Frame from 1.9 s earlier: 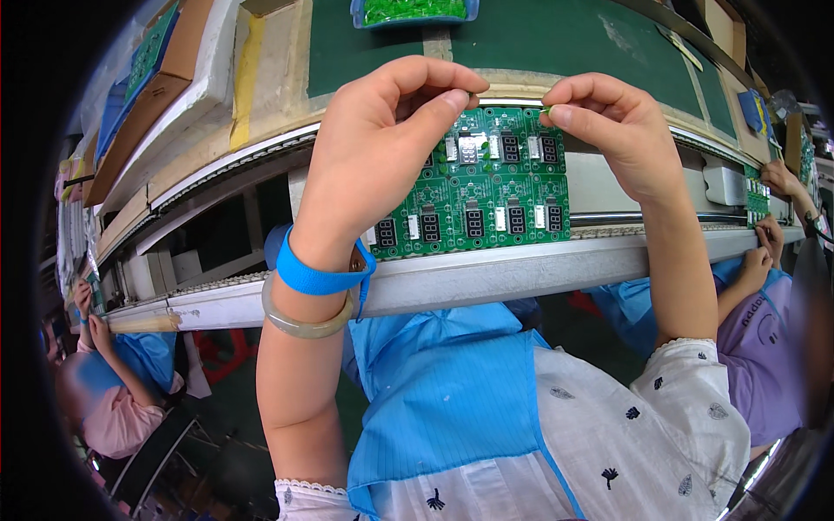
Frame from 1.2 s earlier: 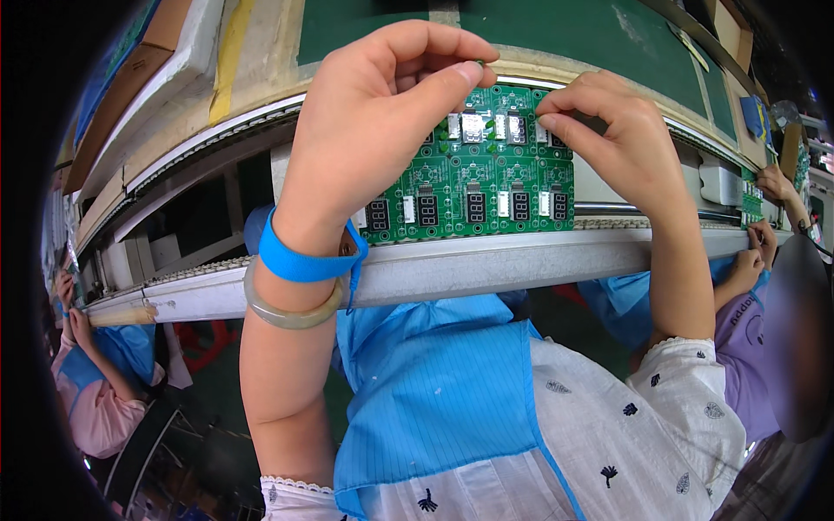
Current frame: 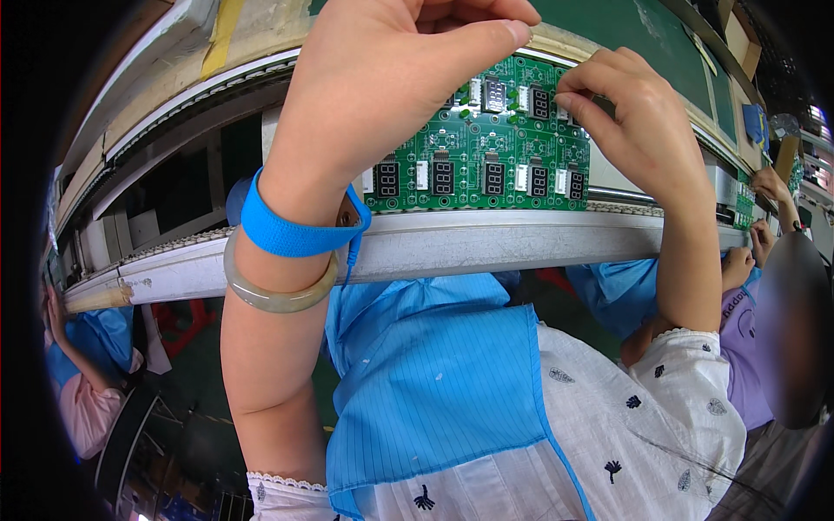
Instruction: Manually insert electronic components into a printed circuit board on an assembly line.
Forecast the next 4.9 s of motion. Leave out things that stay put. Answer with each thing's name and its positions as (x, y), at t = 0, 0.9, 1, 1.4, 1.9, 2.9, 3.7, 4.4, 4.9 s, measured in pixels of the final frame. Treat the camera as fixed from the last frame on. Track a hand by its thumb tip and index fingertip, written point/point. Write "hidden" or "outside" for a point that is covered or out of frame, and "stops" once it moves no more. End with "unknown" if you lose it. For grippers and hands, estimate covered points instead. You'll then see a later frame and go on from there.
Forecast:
small green LED: hidden hidden hidden (535, 38) (534, 35) hidden (569, 95) stops
left hand: (522, 27)/(524, 16) (522, 31)/(524, 18) (523, 28)/(524, 18) (521, 31)/(525, 18) (524, 26)/(526, 14) (552, 72)/(545, 18) (551, 80)/(549, 40) (564, 95)/(594, 35) unknown
right hand: (572, 100)/(575, 89) (568, 99)/(572, 90) (569, 100)/(575, 91) (568, 99)/(572, 90) (565, 96)/(572, 88) (568, 93)/(549, 67) (581, 103)/(575, 81) (579, 101)/(579, 89) (583, 105)/(583, 93)

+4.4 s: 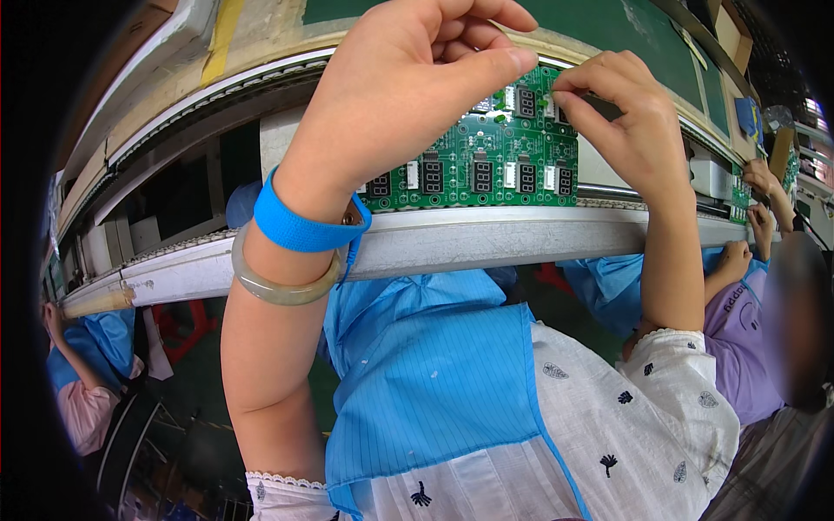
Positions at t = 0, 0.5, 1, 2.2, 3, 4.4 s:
small green LED: (553, 91) (550, 96) (553, 101) (544, 108) (544, 111) hidden
right hand: (565, 99)/(564, 87) (569, 103)/(569, 91) (572, 105)/(572, 95) (568, 117)/(564, 105) (564, 120)/(559, 106) (561, 114)/(570, 115)

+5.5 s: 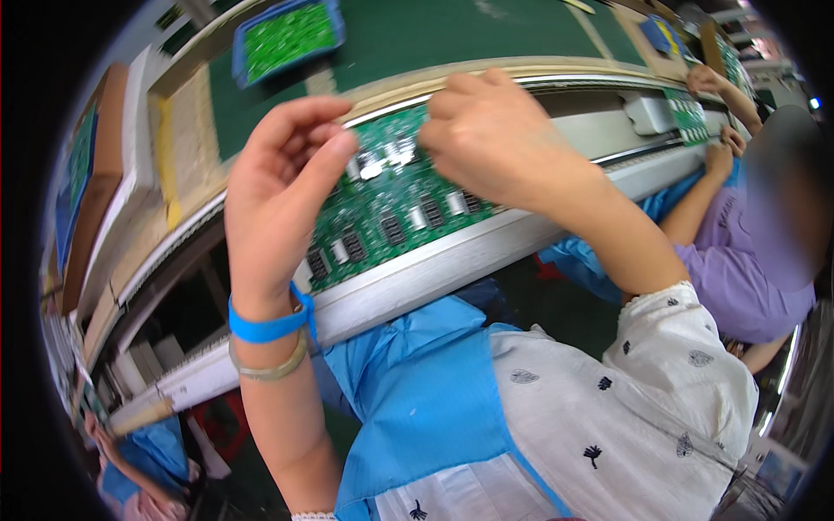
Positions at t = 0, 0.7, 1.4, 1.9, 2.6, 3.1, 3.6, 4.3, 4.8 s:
small green LED: hidden hidden hidden hidden hidden (397, 56) (434, 121) (427, 158) (426, 156)
left hand: (348, 138)/(344, 104) (339, 170)/(332, 115) (352, 126)/(349, 99) (326, 118)/(321, 97) (314, 123)/(313, 96) (322, 119)/(321, 99) stops
right hand: (445, 149)/(446, 143) (441, 144)/(442, 134) (429, 126)/(426, 116) (301, 39)/(303, 36) (271, 35)/(272, 34) (410, 48)/(395, 40) (444, 123)/(430, 106) (447, 154)/(439, 146) (442, 156)/(438, 146)

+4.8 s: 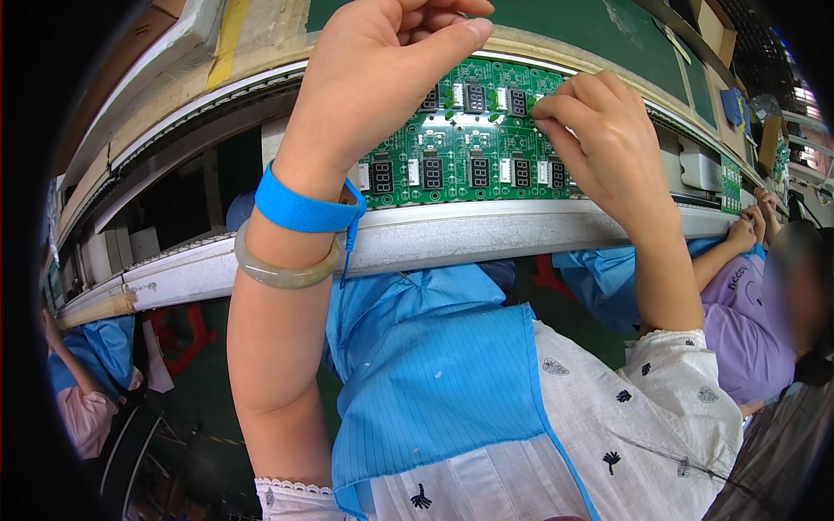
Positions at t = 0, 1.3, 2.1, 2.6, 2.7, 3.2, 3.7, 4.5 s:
right hand: (548, 125)/(547, 114) (550, 123)/(552, 113) (550, 121)/(553, 113) (548, 122)/(551, 114) (546, 123)/(547, 114) (570, 6)/outside outside (551, 30)/(552, 23)

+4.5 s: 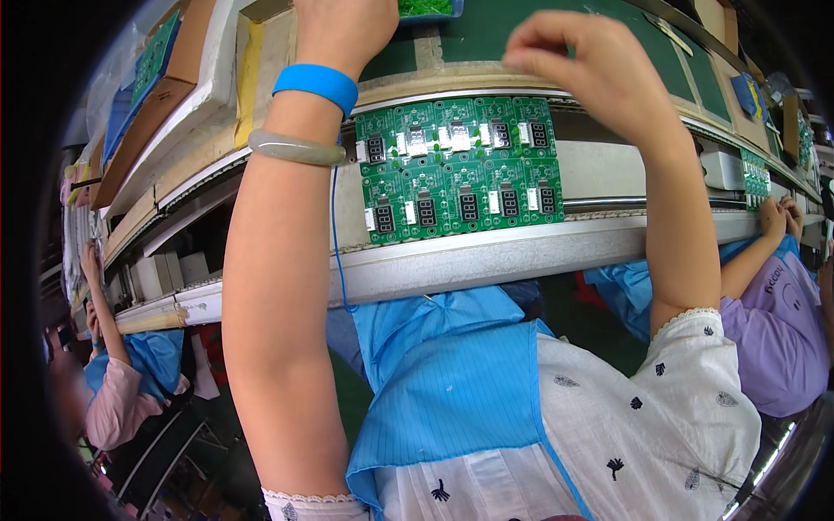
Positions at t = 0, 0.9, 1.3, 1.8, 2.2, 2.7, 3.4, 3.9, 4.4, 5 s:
small green LED: hidden (522, 121) (524, 133) (558, 122) (586, 113) (571, 117) (556, 127) stops
small green LED: hidden hidden hidden hidden hidden (484, 84) (484, 91) (484, 88) (503, 116) (524, 151)
left hand: outside outside (441, 26)/(448, 19) (450, 56)/(459, 41) (473, 82)/(481, 64) (471, 87)/(479, 68) (471, 94)/(479, 74) (465, 93)/(474, 72) (482, 85)/(491, 73) (520, 135)/(526, 81)
right hand: (519, 59)/(523, 50) (536, 120)/(544, 110) (538, 133)/(546, 124) (577, 101)/(557, 86) (591, 119)/(579, 101) (581, 120)/(571, 104) (569, 130)/(557, 118) (571, 131)/(559, 121) (570, 131)/(559, 120) (536, 148)/(522, 123)

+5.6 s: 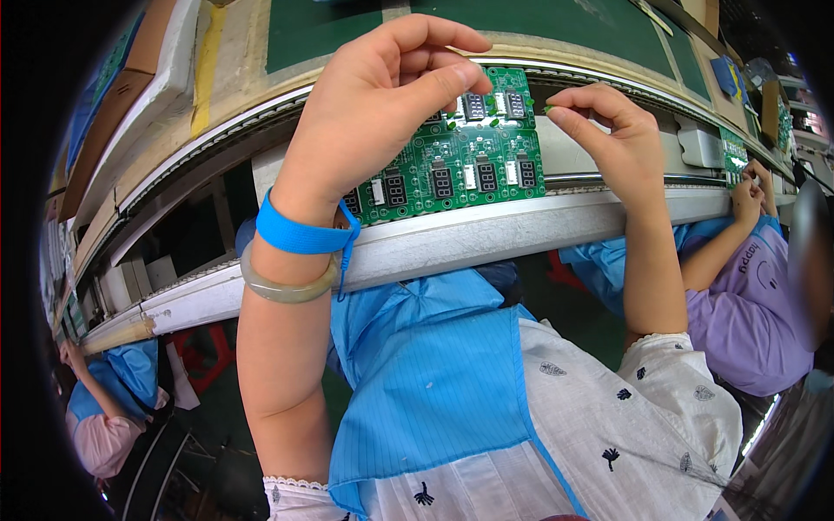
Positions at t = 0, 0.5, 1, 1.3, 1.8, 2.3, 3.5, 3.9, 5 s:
small green LED: (549, 109) (530, 108) stops
small green LED: hidden hidden hidden hidden hidden (513, 11) (543, 114) (534, 119) (529, 121)
left hand: (472, 74)/(486, 48) (455, 95)/(488, 48) (468, 59)/(470, 40) (439, 32)/(448, 21) outside outside unknown
right hand: (557, 115)/(554, 103) (547, 114)/(547, 102) (550, 102)/(553, 91) outside outside (531, 27)/(523, 19) (554, 120)/(549, 106) (544, 120)/(544, 113) (561, 85)/(564, 76)

